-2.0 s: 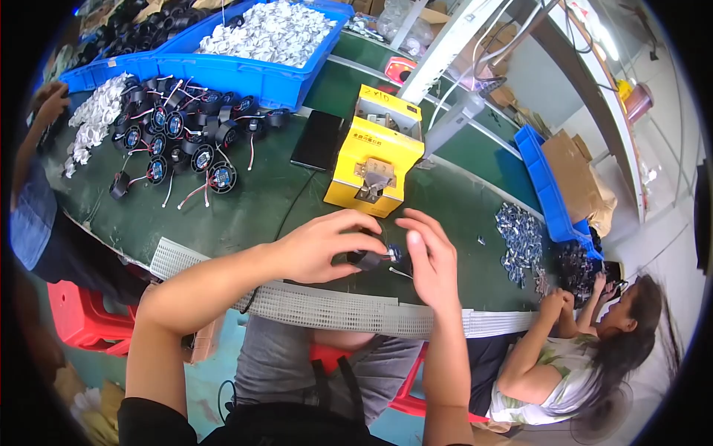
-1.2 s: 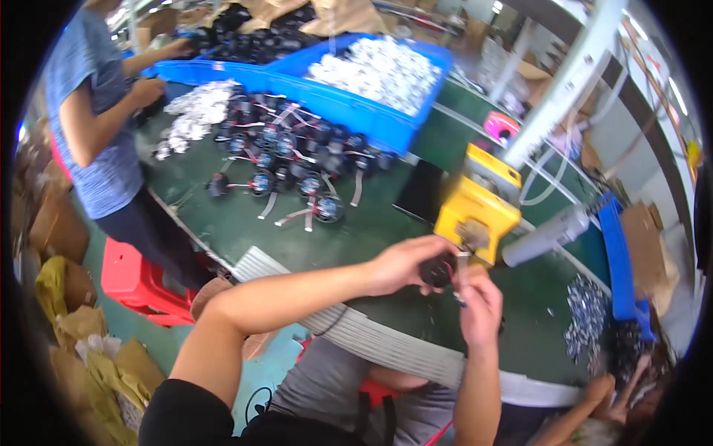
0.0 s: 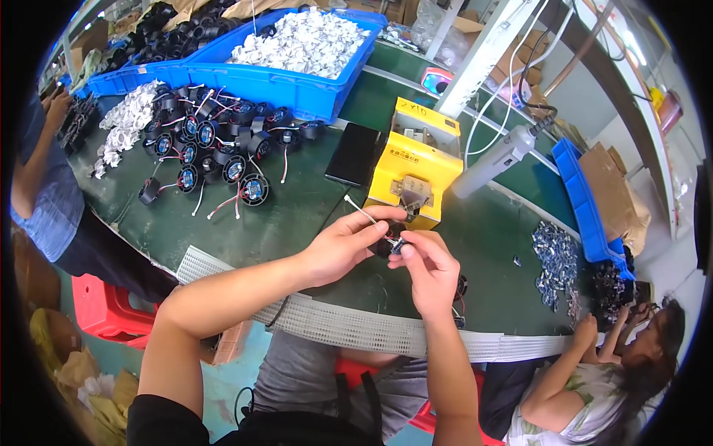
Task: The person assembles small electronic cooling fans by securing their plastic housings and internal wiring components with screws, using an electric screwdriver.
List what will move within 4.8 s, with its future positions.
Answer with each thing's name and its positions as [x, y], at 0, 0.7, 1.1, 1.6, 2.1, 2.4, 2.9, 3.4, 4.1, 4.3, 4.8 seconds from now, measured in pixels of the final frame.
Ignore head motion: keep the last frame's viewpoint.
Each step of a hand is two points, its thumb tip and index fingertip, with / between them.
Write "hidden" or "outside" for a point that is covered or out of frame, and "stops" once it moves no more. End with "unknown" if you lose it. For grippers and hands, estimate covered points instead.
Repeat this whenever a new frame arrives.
gray electric screwdriver: [494, 161] [494, 161] [512, 152] [472, 170] [453, 200] [450, 202] [498, 167] stops
black round fan with wires: [388, 240] [381, 254] [383, 254] [380, 247] [380, 248] [381, 249] hidden hidden hidden hidden hidden
black round fan with wires: [459, 287] [459, 287] [459, 287] [459, 287] [459, 287] [459, 287] [457, 277] [408, 265] [395, 247] [390, 247] [385, 247]
left hand: [382, 223]/[403, 214] [387, 257]/[397, 239] [386, 254]/[391, 240] [383, 242]/[392, 236] [383, 242]/[391, 237] [384, 243]/[393, 239] [274, 145]/[255, 112] [399, 277]/[410, 259] [387, 262]/[401, 226] [376, 246]/[396, 223] [373, 224]/[394, 227]
right hand: [404, 246]/[405, 232] [444, 219]/[480, 205] [475, 159]/[503, 143] [435, 176]/[463, 157] [413, 205]/[441, 180] [402, 209]/[424, 188] [438, 275]/[462, 252] [404, 273]/[422, 233] [419, 253]/[438, 254] [412, 250]/[429, 247] [396, 259]/[401, 261]

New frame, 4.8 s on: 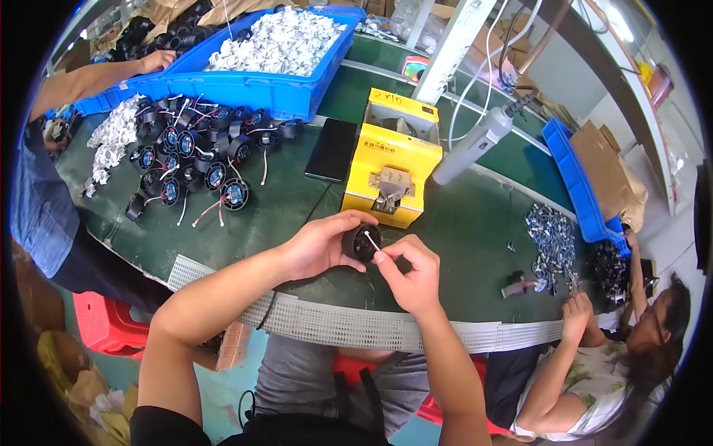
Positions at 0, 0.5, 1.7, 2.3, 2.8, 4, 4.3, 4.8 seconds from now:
gray electric screwdriver: [472, 147] [472, 147] [472, 147] [472, 147] [493, 142] [453, 163] [465, 166] [523, 108]
black round fan with wires: [367, 242] [369, 242] [375, 250] [377, 252] [368, 249] [366, 245] stops
left hand: [353, 219]/[376, 220] [363, 230]/[384, 214] [367, 240]/[394, 216] [381, 252]/[394, 228] [371, 245]/[383, 236] [374, 241]/[389, 229] [379, 242]/[386, 237] [368, 241]/[379, 230]
right hand: [381, 253]/[386, 255] [383, 246]/[379, 253] [384, 252]/[388, 241] [390, 242]/[399, 228] [450, 147]/[478, 127] [415, 168]/[442, 144] [425, 164]/[454, 142] [470, 93]/[499, 88]

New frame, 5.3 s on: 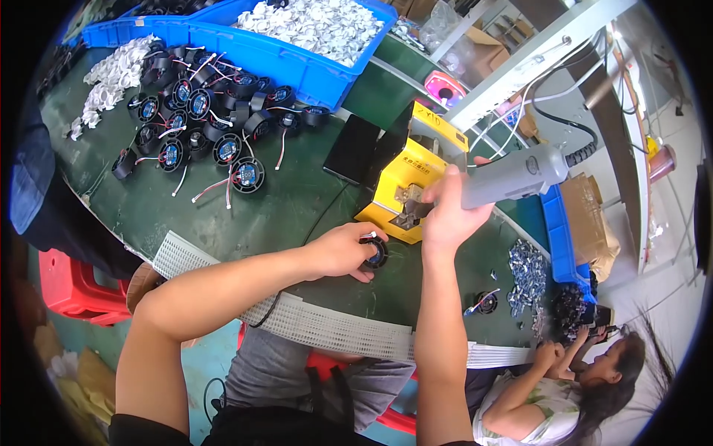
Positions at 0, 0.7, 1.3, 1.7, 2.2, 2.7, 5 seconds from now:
gray electric screwdriver: [504, 180] [483, 224] [470, 225] [470, 239] [532, 216] stops
black round fan with wires: [373, 252] [373, 249] [371, 249] [353, 241] hidden hidden hidden
black round fan with wires: [486, 302] [486, 302] [486, 302] [486, 302] [469, 294] [390, 258] [382, 258]
left hand: [375, 251]/[386, 243] [375, 246]/[384, 240] [374, 245]/[383, 242] [357, 238]/[363, 231] [343, 196]/[347, 171] [380, 275]/[406, 244] [377, 231]/[395, 226]
right hand: [454, 166]/[475, 158] [430, 210]/[454, 192] [413, 214]/[436, 193] [395, 240]/[423, 212] [451, 296]/[481, 273] [407, 272]/[411, 234] [398, 246]/[406, 241]

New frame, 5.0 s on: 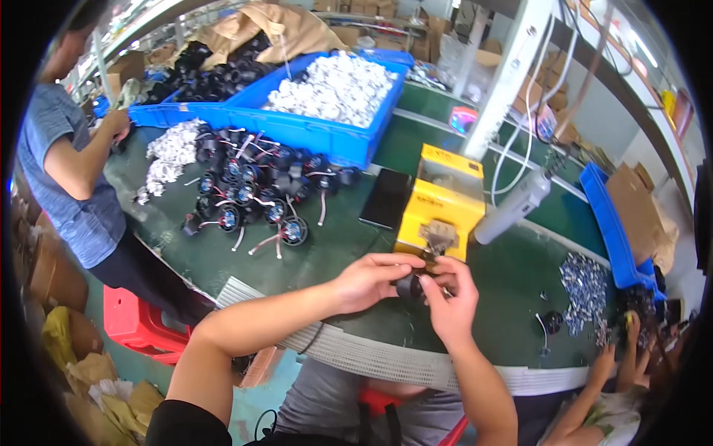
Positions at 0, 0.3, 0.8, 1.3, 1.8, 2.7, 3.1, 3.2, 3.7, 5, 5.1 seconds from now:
gray electric screwdriver: [513, 207] [513, 207] [513, 207] [513, 207] [513, 207] [494, 207] [471, 235] [473, 235] [470, 238] [516, 219] [516, 219]
black round fan with wires: [410, 287] [407, 273] [407, 271] [406, 278] [404, 283] [404, 280] [403, 279] [405, 279] [405, 282] hidden hidden
black round fan with wires: [551, 322] [551, 322] [551, 322] [551, 322] [551, 322] [551, 322] [551, 322] [551, 322] [551, 322] [406, 306] [407, 308]
left hand: [401, 263]/[419, 256] [400, 258]/[416, 251] [396, 265]/[411, 249] [402, 271]/[425, 246] [410, 283]/[422, 266] [408, 277]/[416, 270] [407, 277]/[415, 271] [407, 276]/[415, 271] [411, 277]/[418, 270] [392, 324]/[423, 303] [390, 327]/[422, 307]
right hand: [424, 274]/[432, 269] [448, 272]/[450, 263] [427, 279]/[430, 268] [412, 283]/[421, 272] [459, 252]/[487, 239] [456, 211]/[479, 190] [436, 237]/[459, 212] [436, 237]/[458, 212] [427, 245]/[447, 222] [433, 282]/[423, 277] [424, 288]/[416, 283]

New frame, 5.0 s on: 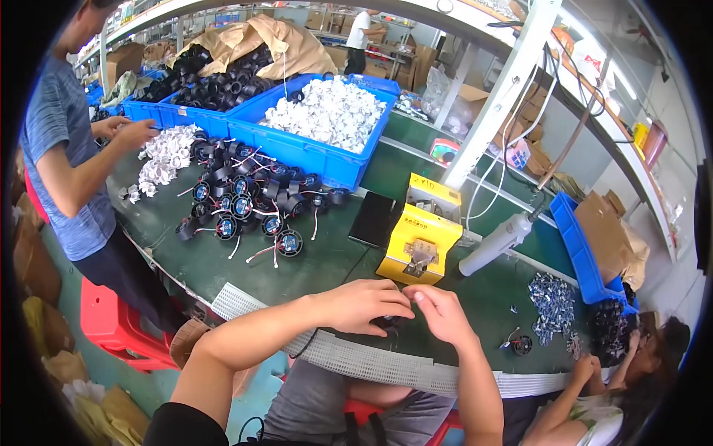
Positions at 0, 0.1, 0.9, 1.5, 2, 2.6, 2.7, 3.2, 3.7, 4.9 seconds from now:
gray electric screwdriver: [495, 245] [495, 245] [495, 245] [495, 245] [495, 245] [485, 225] [490, 224] [473, 221] [450, 256] [463, 232]
black round fan with wires: [389, 321] [389, 322] [385, 301] [389, 291] [399, 299] [399, 308] [400, 309] [405, 306] [405, 303] hidden
black round fan with wires: [520, 345] [520, 345] [520, 345] [520, 345] [520, 345] [520, 345] [520, 345] [520, 345] [520, 345] [504, 349]
left hand: [382, 332]/[412, 312] [381, 335]/[411, 316] [391, 276]/[408, 285] [390, 274]/[406, 271] [399, 288]/[418, 276] [399, 303]/[405, 292] [398, 302]/[403, 294] [397, 298]/[403, 293] [396, 296]/[404, 293] [315, 209]/[297, 172]
right hand: [420, 295]/[410, 291] [411, 300]/[404, 296] [403, 313]/[411, 317] [421, 301]/[429, 294] [405, 300]/[413, 289] [466, 246]/[491, 232] [474, 239]/[496, 228] [447, 221]/[470, 208] [430, 259]/[453, 242] [491, 354]/[509, 334]

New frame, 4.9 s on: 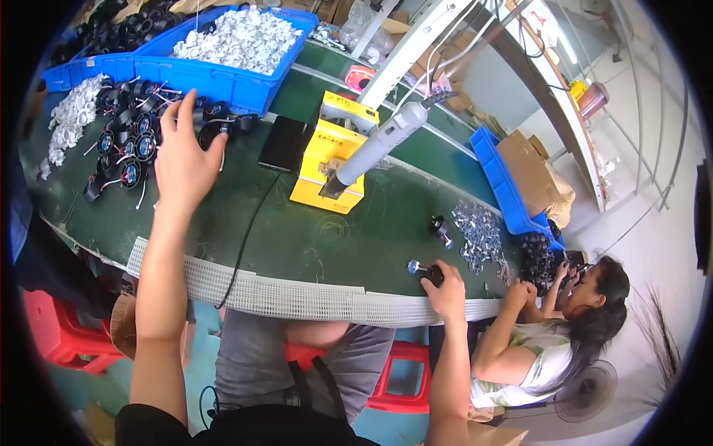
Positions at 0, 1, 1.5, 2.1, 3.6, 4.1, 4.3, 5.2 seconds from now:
gray electric screwdriver: [381, 144] [381, 144] [381, 144] [381, 144] [381, 144] [381, 144] [381, 144] [358, 125]
black round fan with wires: [435, 275] [315, 218] [310, 222] [310, 230] [325, 223] [324, 228] [316, 229] [310, 229]
left hand: [219, 136]/[200, 97] [317, 205]/[332, 197] [307, 198]/[325, 205] [310, 209]/[326, 210] [311, 212]/[333, 192] [327, 222]/[342, 197] [322, 231]/[332, 212] [312, 227]/[322, 219]
right hand: [421, 280]/[437, 260] [341, 223]/[337, 229] [324, 239]/[323, 249] [321, 239]/[324, 252] [335, 222]/[340, 212] [324, 229]/[330, 216] [346, 211]/[357, 197] [352, 149]/[375, 134]

